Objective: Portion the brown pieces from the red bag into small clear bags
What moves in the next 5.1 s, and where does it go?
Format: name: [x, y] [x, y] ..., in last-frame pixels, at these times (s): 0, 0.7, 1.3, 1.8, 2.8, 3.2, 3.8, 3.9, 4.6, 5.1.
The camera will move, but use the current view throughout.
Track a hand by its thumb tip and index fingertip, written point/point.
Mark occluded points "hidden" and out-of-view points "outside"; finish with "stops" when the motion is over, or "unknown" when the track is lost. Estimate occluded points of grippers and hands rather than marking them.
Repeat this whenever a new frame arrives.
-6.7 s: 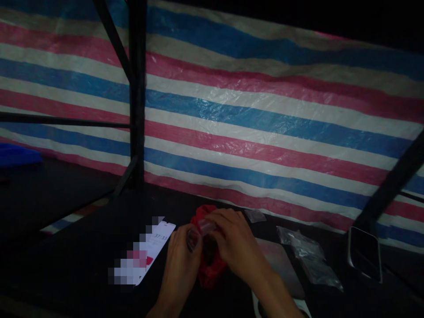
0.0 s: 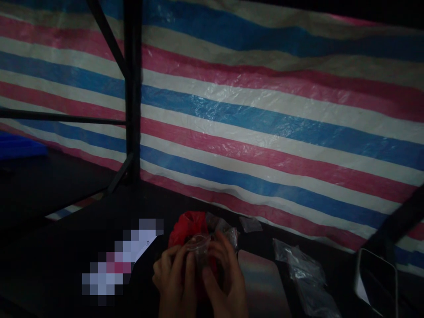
small clear zip bag of brown pieces: [201, 250] [210, 263] [207, 262] [207, 259] [213, 257] [260, 271] [269, 276] stops
left hand: [188, 256]/[191, 246] [191, 261]/[197, 255] [193, 255]/[197, 251] [196, 253]/[199, 252] unknown
right hand: [205, 260]/[216, 235] [221, 255]/[219, 257] [216, 257]/[212, 259] [213, 254]/[209, 257] [213, 253]/[212, 266] [262, 252]/[258, 261] [332, 272]/[325, 266] [335, 272]/[326, 266] [312, 259]/[306, 264] [272, 265]/[270, 265]

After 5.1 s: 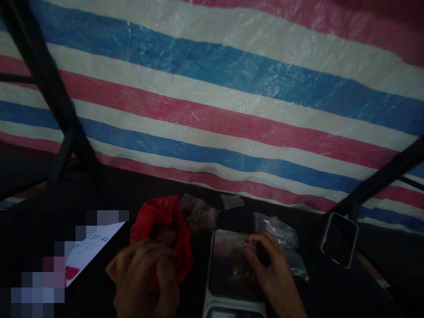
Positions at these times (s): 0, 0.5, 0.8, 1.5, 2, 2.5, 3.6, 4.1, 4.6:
small clear zip bag of brown pieces: [242, 263] [222, 259] [208, 251] [173, 265] [167, 262] [118, 236] [119, 253] [143, 261] [137, 261]
left hand: [162, 256]/[174, 260] [194, 243]/[202, 241] [199, 247]/[203, 244] [171, 261]/[178, 256] [155, 241]/[162, 224] [144, 232]/[144, 224] [147, 241]/[145, 227] [161, 250]/[157, 240] [159, 249]/[159, 239]
right hand: [247, 246]/[245, 245] [227, 256]/[224, 262] [209, 250]/[201, 260] [176, 249]/[174, 255] [179, 249]/[176, 255] [153, 243]/[149, 244] [168, 253]/[157, 243] [163, 263]/[136, 256] [173, 242]/[148, 229]

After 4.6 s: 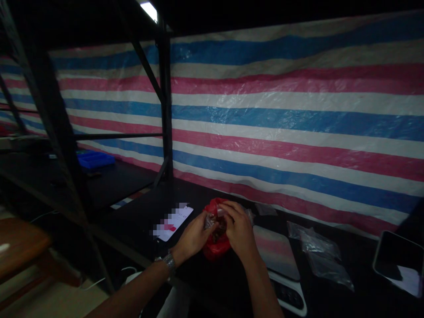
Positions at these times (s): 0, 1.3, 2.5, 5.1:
small clear plastic scoop cup: [221, 214] [219, 226] [222, 210] hidden
right hand: [228, 216]/[215, 205] [223, 231]/[212, 221] [229, 211]/[217, 202] [224, 224]/[213, 219]

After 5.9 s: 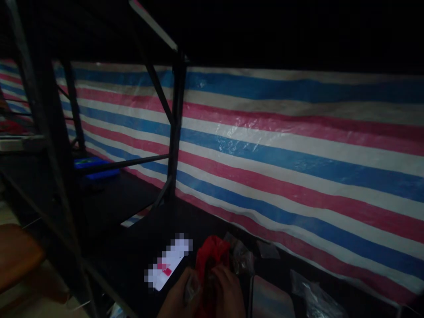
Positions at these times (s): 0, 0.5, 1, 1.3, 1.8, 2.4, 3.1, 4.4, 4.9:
small clear zip bag of brown pieces: [191, 287] [193, 292] [195, 298] [197, 301] [201, 277] [213, 265] [229, 255] outside outside
small clear plastic scoop cup: hidden hidden hidden hidden [224, 260] [229, 246] hidden [222, 266] [222, 266]

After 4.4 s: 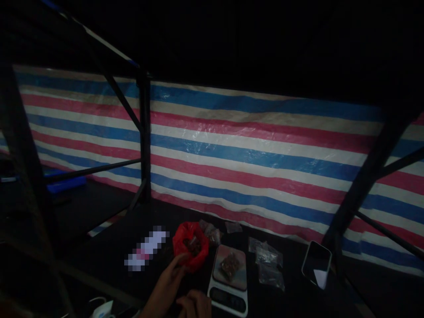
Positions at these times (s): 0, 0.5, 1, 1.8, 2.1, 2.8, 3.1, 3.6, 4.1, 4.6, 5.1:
small clear zip bag of brown pieces: [229, 266] [229, 266] [231, 264] [230, 263] [213, 248] [203, 248] [202, 250] [198, 249] [200, 246] [199, 247] [226, 248]
red plastic bag: [191, 245] [191, 245] [191, 245] [195, 247] [189, 249] [187, 252] [185, 253] [184, 254] [185, 247] stops
left hand: [188, 262]/[189, 254] [159, 286]/[161, 280] [178, 268]/[183, 263] [181, 240]/[185, 229] [175, 239]/[180, 232] [178, 240]/[181, 230] [177, 242]/[180, 232] [174, 247]/[180, 231] [183, 244]/[187, 244] [191, 249]/[194, 239] [190, 243]/[190, 237]

